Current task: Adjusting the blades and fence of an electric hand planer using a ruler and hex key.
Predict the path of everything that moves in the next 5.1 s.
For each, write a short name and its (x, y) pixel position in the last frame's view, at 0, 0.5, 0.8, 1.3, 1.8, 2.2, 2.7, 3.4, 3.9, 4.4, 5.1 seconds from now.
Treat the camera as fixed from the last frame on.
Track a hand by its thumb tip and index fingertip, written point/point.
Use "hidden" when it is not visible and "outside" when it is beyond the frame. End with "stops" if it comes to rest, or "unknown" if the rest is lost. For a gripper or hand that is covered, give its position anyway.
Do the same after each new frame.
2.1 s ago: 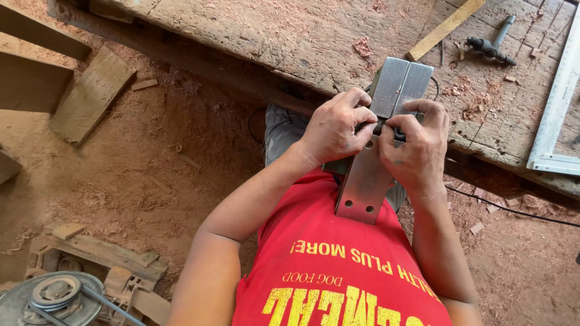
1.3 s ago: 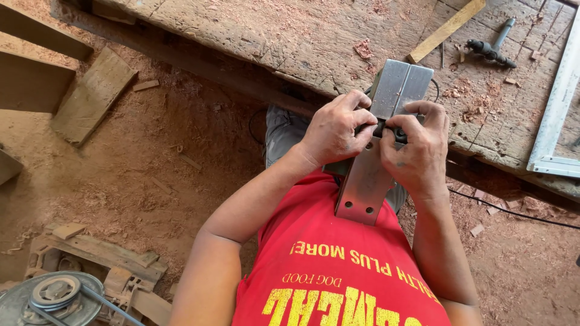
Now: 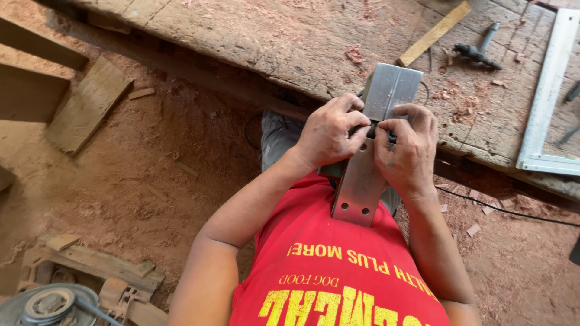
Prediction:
green electric hand planer: (372, 149) (375, 157) (374, 160) (373, 163) (371, 165) (373, 164) (372, 164) (368, 164) (364, 152) (384, 83) (398, 86)
metal try square: (545, 98) (545, 98) (545, 98) (545, 98) (545, 98) (545, 98) (545, 98) (545, 98) (545, 98) (545, 98) (559, 111)
left hand: (364, 130)/(364, 125) (359, 132)/(358, 114) (357, 135)/(359, 114) (356, 138)/(362, 118) (365, 150)/(370, 120) (364, 161)/(375, 122) (364, 159)/(374, 125) (363, 159)/(372, 121) (362, 155)/(367, 114) (403, 76)/(382, 34) (427, 46)/(391, 28)
right hand: (381, 131)/(385, 126) (419, 142)/(420, 124) (417, 152)/(418, 129) (416, 158)/(419, 132) (472, 166)/(476, 150) (388, 191)/(423, 156) (382, 205)/(409, 171) (521, 157)/(538, 148) (377, 185)/(393, 153) (403, 130)/(411, 104) (551, 143)/outside

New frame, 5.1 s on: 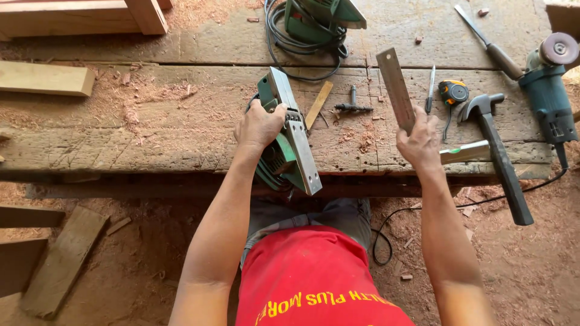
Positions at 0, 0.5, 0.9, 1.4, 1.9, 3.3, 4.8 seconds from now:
green electric hand planer: (285, 136) (281, 134) (278, 134) (277, 133) (278, 135) (278, 129) (297, 130)
metal try square: (404, 110) (321, 154) (315, 150) (314, 150) (311, 151) (392, 124) (387, 136)
left hand: (283, 108)/(263, 106) (277, 109)/(262, 110) (276, 108)/(261, 109) (275, 111)/(261, 110) (274, 109)/(263, 110) (276, 111)/(264, 107) (278, 140)/(276, 136)
right hand: (404, 131)/(418, 107) (320, 166)/(327, 136) (315, 164)/(320, 133) (314, 163)/(321, 131) (312, 168)/(318, 133) (391, 135)/(399, 121) (318, 127)/(317, 121)

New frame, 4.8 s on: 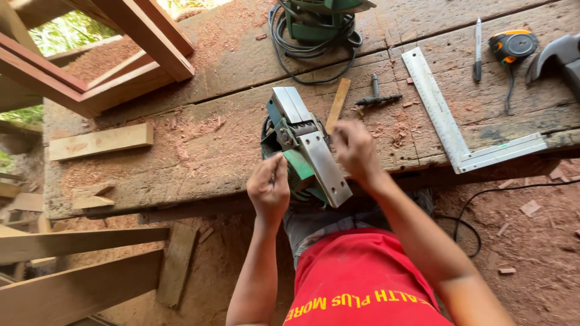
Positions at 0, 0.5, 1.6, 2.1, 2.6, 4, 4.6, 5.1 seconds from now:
green electric hand planer: (304, 147) (309, 142) (307, 146) (309, 145) (292, 153) stops
small wooden stick: (337, 104) (345, 100) (334, 157) (357, 116) (337, 122) stops
black T-handle wrench: (377, 96) (377, 96) (377, 96) (377, 96) (365, 92) (304, 124) (317, 122) (317, 122)
left hand: (285, 161)/(284, 157) (296, 146)/(296, 142) (296, 148)/(297, 142) (276, 149)/(272, 140) (271, 126)/(256, 125) (287, 143)/(261, 116) stops
right hand: (335, 132)/(334, 126) (342, 119)/(343, 103) (339, 155)/(337, 142) (351, 140)/(359, 122) (360, 103)/(363, 96) (310, 130)/(306, 110) (322, 123)/(318, 113) (324, 125)/(319, 114)

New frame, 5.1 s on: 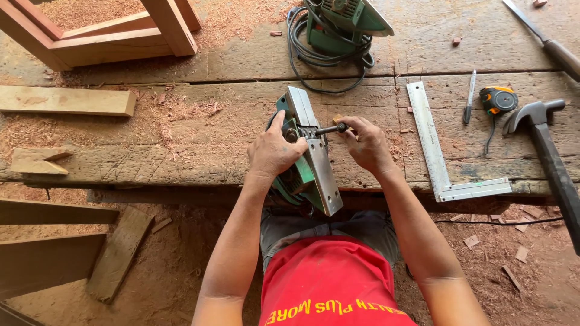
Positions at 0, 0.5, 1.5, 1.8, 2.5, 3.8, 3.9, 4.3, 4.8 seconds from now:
green electric hand planer: (305, 152) (306, 153) (307, 152) (309, 145) (309, 145) (317, 142) (319, 142) (324, 142) (325, 145)
small wooden stick: (350, 132) (350, 132) (350, 132) (350, 132) (350, 132) (398, 123) (398, 125) (395, 128) (405, 131)
black T-handle wrench: (335, 128) (336, 129) (346, 116) (405, 119) (418, 126) stops
left hand: (303, 143)/(279, 111) (303, 143)/(279, 111) (302, 143)/(279, 110) (269, 128)/(274, 123) (318, 147)/(312, 127) (318, 123)/(302, 106) (320, 124)/(313, 110) (329, 120)/(329, 106) (325, 123)/(322, 104)
right hand: (341, 132)/(339, 121) (338, 134)/(337, 123) (351, 122)/(349, 113) (400, 126)/(409, 117) (356, 161)/(351, 157) (396, 138)/(412, 122) (396, 138)/(409, 124) (398, 142)/(411, 122) (392, 142)/(393, 133)

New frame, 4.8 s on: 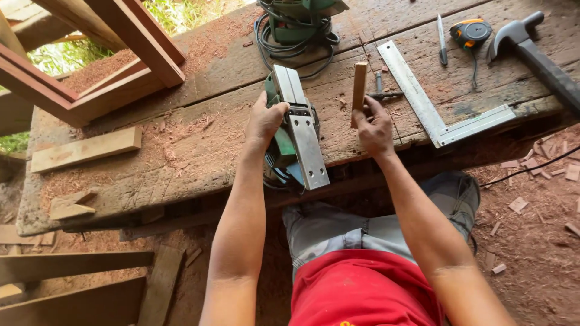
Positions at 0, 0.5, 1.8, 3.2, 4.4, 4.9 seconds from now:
green electric hand planer: (295, 129) (285, 129) (283, 131) (283, 134) (285, 124) (286, 125)
metal try square: (414, 96) (406, 91) (327, 145) (313, 151) (391, 77) (391, 77)
small wooden stick: (359, 93) (313, 112) (313, 112) (313, 112) (313, 112) (325, 76)
left hand: (284, 105)/(280, 92) (268, 101)/(266, 101) (272, 107)/(258, 103) (273, 111)/(261, 101) (270, 106)/(249, 98) (272, 108)/(255, 99)
right hand: (355, 110)/(355, 102) (400, 101)/(416, 87) (328, 160)/(330, 128) (318, 169)/(319, 135) (326, 110)/(335, 94) (322, 79)/(322, 82)

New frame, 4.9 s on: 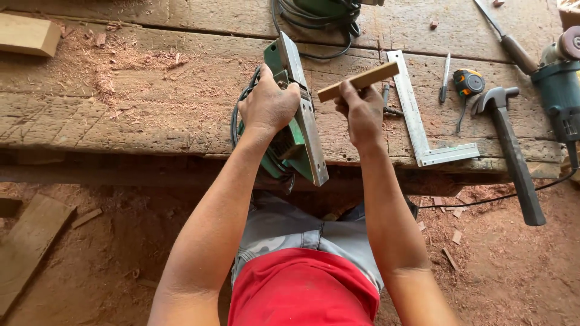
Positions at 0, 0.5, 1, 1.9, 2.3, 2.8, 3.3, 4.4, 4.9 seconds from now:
metal try square: (411, 110) (411, 110) (411, 110) (411, 110) (411, 110) (411, 110) (411, 110) (411, 109) (360, 133)
small wooden stick: (358, 81) (343, 73) (348, 70) (356, 70) (369, 69) (345, 72) (346, 68) (342, 107) (342, 107)
right hand: (346, 82)/(343, 85) (331, 78)/(327, 85) (327, 80)/(325, 87) (326, 88)/(323, 90) (344, 76)/(344, 77) (323, 86)/(323, 90) (323, 81)/(327, 82) (409, 125)/(422, 114) (356, 151)/(375, 114)

